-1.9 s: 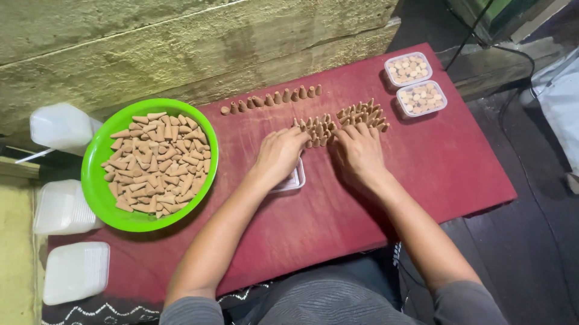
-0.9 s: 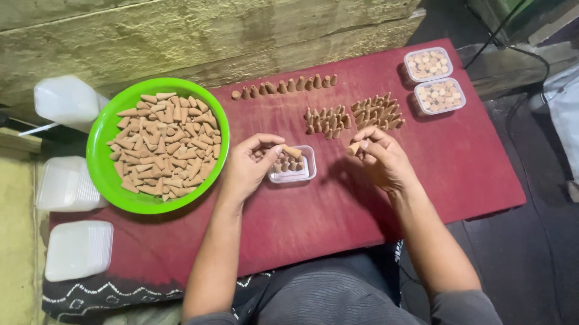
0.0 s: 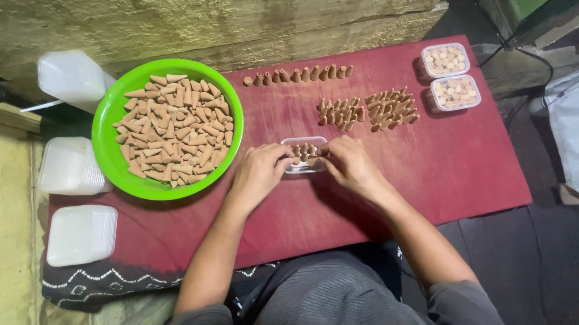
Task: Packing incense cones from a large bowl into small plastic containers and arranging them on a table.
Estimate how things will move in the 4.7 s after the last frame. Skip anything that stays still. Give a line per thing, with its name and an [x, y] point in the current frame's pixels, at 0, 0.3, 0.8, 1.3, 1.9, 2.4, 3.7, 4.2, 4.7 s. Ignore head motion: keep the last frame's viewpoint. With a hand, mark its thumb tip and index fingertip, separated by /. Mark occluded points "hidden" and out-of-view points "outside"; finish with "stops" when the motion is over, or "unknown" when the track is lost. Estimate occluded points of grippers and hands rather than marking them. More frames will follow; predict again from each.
left hand: [292, 162]/[295, 161] [291, 164]/[293, 161] [291, 166]/[293, 165] [288, 164]/[294, 159] [288, 168]/[287, 164] [287, 164]/[285, 160] [299, 145]/[301, 144] [344, 126]/[344, 126] [320, 137]/[316, 137]
right hand: [322, 161]/[320, 154] [316, 169]/[314, 164] [305, 166]/[308, 163] [302, 168]/[307, 168] [296, 156]/[303, 168] [296, 172]/[302, 167] [359, 147]/[363, 144] [355, 130]/[356, 128] [347, 141]/[352, 139]

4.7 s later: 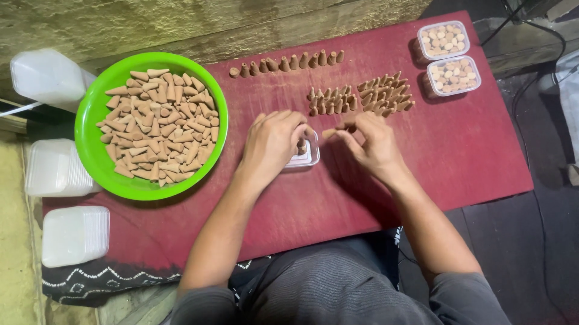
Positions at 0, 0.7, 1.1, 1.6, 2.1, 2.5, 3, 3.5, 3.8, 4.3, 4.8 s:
tan incense cone: [308, 132] hidden hidden [294, 158] [287, 159] stops
tan incense cone: [330, 134] hidden hidden [303, 158] stops
tan incense cone: hidden hidden hidden hidden hidden hidden hidden [311, 102] [286, 101] [270, 110] [278, 116]
tan incense cone: hidden hidden hidden hidden hidden hidden hidden hidden [369, 106] [319, 125] [312, 136]
left hand: [308, 130]/[304, 130] [294, 159]/[292, 155] [294, 159]/[294, 154] [290, 153]/[286, 155] [258, 143]/[270, 136] [259, 141]/[268, 136] [313, 117]/[311, 110] [312, 115]/[307, 115] [283, 107]/[282, 100] [270, 118]/[271, 105] [275, 121]/[281, 109]
right hand: [336, 133]/[341, 130] [305, 161]/[310, 162] [304, 162]/[309, 162] [314, 155]/[319, 156] [345, 141]/[347, 144] [355, 136]/[355, 135] [361, 108]/[369, 97] [362, 104]/[369, 99] [365, 105]/[369, 97] [318, 136]/[315, 119] [309, 139]/[315, 135]

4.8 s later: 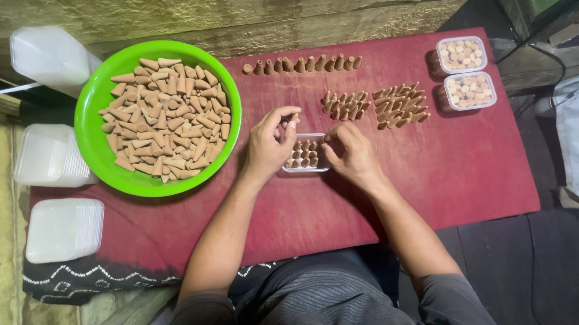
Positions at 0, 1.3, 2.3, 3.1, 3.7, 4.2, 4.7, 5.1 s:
tan incense cone: [295, 118] [318, 136] [321, 143] stops
left hand: [292, 123]/[299, 111] [315, 135]/[314, 126] [316, 155]/[316, 150] [319, 153]/[315, 151] [316, 153]/[314, 152] [315, 147]/[312, 147] [307, 136]/[307, 136] [303, 133]/[304, 136]
right hand: [323, 144]/[329, 140] [323, 147]/[329, 130] [324, 157]/[329, 149] [323, 154]/[327, 147] [321, 155]/[325, 147] [322, 155]/[328, 144] [362, 126]/[364, 125] [374, 96]/[374, 89]

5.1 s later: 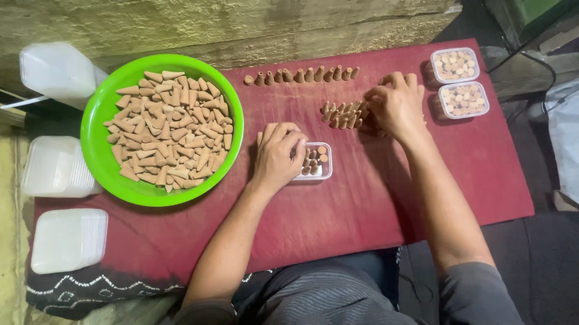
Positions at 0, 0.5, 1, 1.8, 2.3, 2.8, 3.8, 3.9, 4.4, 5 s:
tan incense cone: hidden [377, 100] [336, 156] [321, 153] [314, 151] [316, 155] [316, 156] [317, 158] [321, 160] hidden
tan incense cone: hidden hidden hidden hidden [362, 163] [331, 181] [313, 218] [315, 209] [325, 165] [325, 167]
left hand: [303, 142]/[304, 144] [300, 138]/[308, 135] [333, 162]/[336, 147] [318, 159]/[320, 144] [309, 155]/[317, 137] [316, 159]/[321, 147] [317, 162]/[319, 151] [318, 162]/[318, 153] [320, 167]/[322, 160] [320, 167]/[323, 160]
right hand: [371, 105]/[371, 98] [385, 99]/[387, 96] [345, 158]/[344, 148] [360, 125]/[366, 117] [370, 158]/[366, 152] [348, 174]/[343, 167] [314, 221]/[313, 219] [332, 198]/[328, 195] [330, 174]/[328, 164] [326, 178]/[324, 172]

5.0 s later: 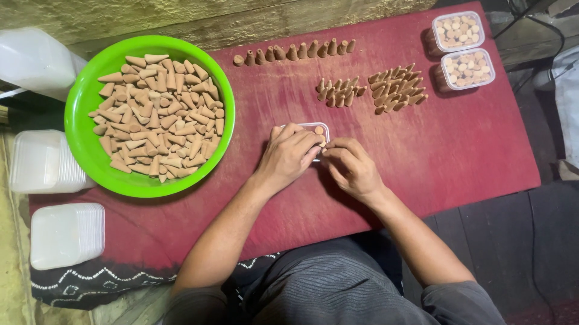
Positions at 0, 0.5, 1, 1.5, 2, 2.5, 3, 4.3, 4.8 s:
left hand: [319, 149]/[322, 141] [321, 150]/[322, 146] [320, 149]/[321, 146] [320, 150]/[321, 147] [320, 148]/[322, 146] [321, 149]/[323, 147] [320, 148]/[322, 146] [334, 108]/[334, 103] [323, 113]/[328, 105]
right hand: [326, 160]/[323, 154] [323, 160]/[322, 155] [325, 162]/[322, 154] [323, 158]/[321, 155] [320, 157]/[321, 154] [320, 158]/[321, 154] [323, 158]/[322, 154] [355, 102]/[357, 93] [355, 139]/[358, 131]

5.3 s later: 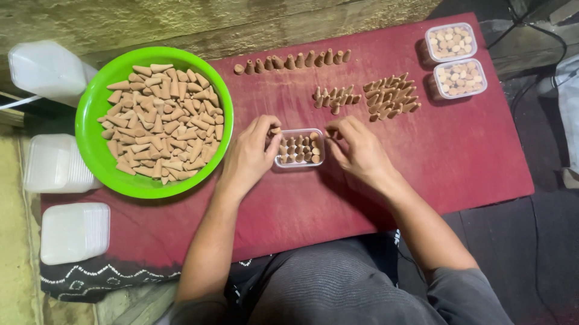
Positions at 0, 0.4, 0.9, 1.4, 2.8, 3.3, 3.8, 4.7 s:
tan incense cone: [275, 131] [283, 139] [288, 141] stops
tan incense cone: [328, 134] [300, 135] stops
tan incense cone: hidden hidden hidden hidden [286, 111] [282, 109] [280, 134] [280, 142]
tan incense cone: hidden hidden hidden hidden [332, 123] [342, 123] [311, 135] [307, 140]
left hand: [279, 139]/[280, 127] [284, 147]/[285, 135] [288, 149]/[286, 145] [286, 143]/[283, 143] [285, 114]/[286, 108] [280, 112]/[279, 109] [283, 142]/[285, 128] [282, 150]/[284, 137]
right hand: [328, 143]/[326, 130] [303, 142]/[302, 131] [302, 148]/[303, 143] [306, 146]/[307, 142] [338, 136]/[333, 125] [340, 130]/[339, 118] [314, 141]/[314, 133] [313, 142]/[314, 138]

